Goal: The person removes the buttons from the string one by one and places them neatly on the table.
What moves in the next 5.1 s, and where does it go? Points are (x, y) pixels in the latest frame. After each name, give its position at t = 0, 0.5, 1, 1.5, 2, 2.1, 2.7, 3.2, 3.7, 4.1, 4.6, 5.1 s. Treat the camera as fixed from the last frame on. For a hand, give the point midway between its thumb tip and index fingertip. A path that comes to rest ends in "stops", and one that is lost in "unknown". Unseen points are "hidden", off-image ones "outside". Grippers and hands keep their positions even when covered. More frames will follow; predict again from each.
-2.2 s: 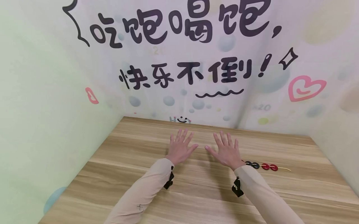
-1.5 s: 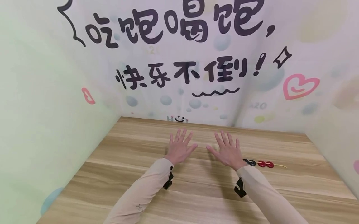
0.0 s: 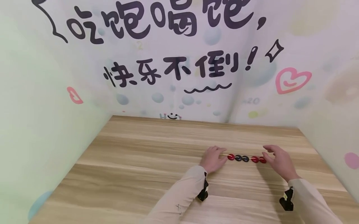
yellow string: (250, 159) (253, 156) (254, 154) (253, 154) (243, 156) (240, 156) (222, 156) (209, 157) (197, 156) (194, 156) (195, 154) (194, 153)
red button: (231, 157) (231, 157) (231, 157) (230, 157) (223, 155) (221, 155) (204, 153) (190, 152) (180, 151) stops
black button: (238, 158) (238, 158) (238, 158) (238, 158) (231, 157) (228, 156) (211, 154) (198, 154) (187, 153) stops
black button: (246, 159) (246, 159) (246, 159) (245, 159) (239, 158) (236, 157) (219, 155) (204, 154) (194, 154) stops
red button: (255, 159) (255, 159) (255, 159) (255, 159) (248, 159) (246, 158) (229, 157) (214, 155) (204, 155) stops
red button: (263, 160) (263, 160) (263, 159) (263, 160) (258, 159) (255, 159) (237, 157) (223, 157) (212, 155) stops
left hand: (226, 152) (225, 153) (224, 157) (220, 157) (212, 152) (210, 152) (193, 151) (180, 150) (171, 151) (170, 152) (177, 150) (177, 152)
right hand: (262, 151) (271, 161) (271, 163) (272, 162) (267, 161) (265, 160) (247, 158) (231, 157) (221, 155) (218, 156) (216, 149) (197, 146)

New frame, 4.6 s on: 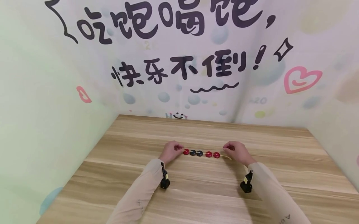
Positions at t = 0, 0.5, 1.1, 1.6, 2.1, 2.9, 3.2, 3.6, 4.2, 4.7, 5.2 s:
yellow string: (204, 153) (204, 153) (190, 150) (189, 147) (190, 148) (193, 146) (194, 147) stops
red button: (186, 152) (186, 151) (186, 151) (190, 150) (192, 149) (194, 148) (194, 147) (191, 147) (176, 145) (170, 149) (171, 149)
left hand: (183, 150) (183, 151) (184, 148) (187, 145) (186, 148) (190, 146) (194, 146) (192, 147) (178, 147) (172, 150) (174, 149)
right hand: (223, 149) (204, 146) (190, 150) (190, 151) (191, 147) (193, 147) (194, 146) (196, 146) (198, 147) stops

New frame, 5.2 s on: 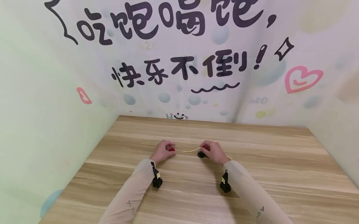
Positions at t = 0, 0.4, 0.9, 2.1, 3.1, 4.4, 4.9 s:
left hand: (175, 149) (190, 147) (199, 148) (198, 148) (196, 149) stops
right hand: (200, 149) (199, 149) (199, 148) (199, 148) (200, 153) stops

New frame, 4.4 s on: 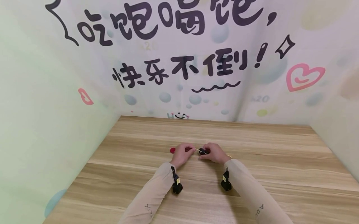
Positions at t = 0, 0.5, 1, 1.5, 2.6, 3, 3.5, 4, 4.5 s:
black button: (202, 151) (201, 152) (201, 151) (201, 151) (200, 149) (192, 147) (183, 145) (173, 145) (166, 148)
left hand: (195, 149) (195, 150) (195, 150) (197, 149) (200, 149) (193, 147) (184, 146) (174, 146) (167, 149)
right hand: (201, 156) (202, 153) (200, 150) (201, 151) (204, 149) (206, 150) stops

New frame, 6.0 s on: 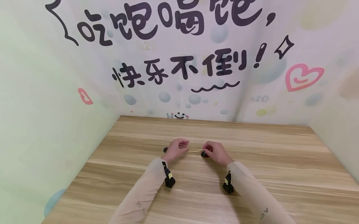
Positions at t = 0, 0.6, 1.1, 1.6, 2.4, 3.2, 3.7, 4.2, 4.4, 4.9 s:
left hand: (188, 145) (200, 151) (199, 148) (202, 149) (200, 149) (199, 149) (198, 150) stops
right hand: (202, 150) (201, 149) (201, 150) (201, 148) (201, 154) (200, 152) (201, 152) (202, 157) (202, 157) (203, 152)

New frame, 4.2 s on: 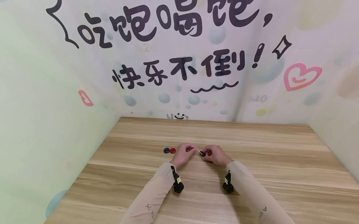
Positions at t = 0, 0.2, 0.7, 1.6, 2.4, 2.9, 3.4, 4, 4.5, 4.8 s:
black button: (203, 154) (201, 155) (203, 152) (203, 150) (196, 148) (187, 146) (176, 144) (164, 145) (159, 148) (160, 149)
left hand: (196, 149) (195, 149) (196, 150) (199, 150) (197, 148) (188, 146) (176, 145) (165, 145) (160, 148) (161, 149)
right hand: (202, 157) (202, 157) (203, 152) (203, 150) (204, 150) (208, 150) (210, 150) stops

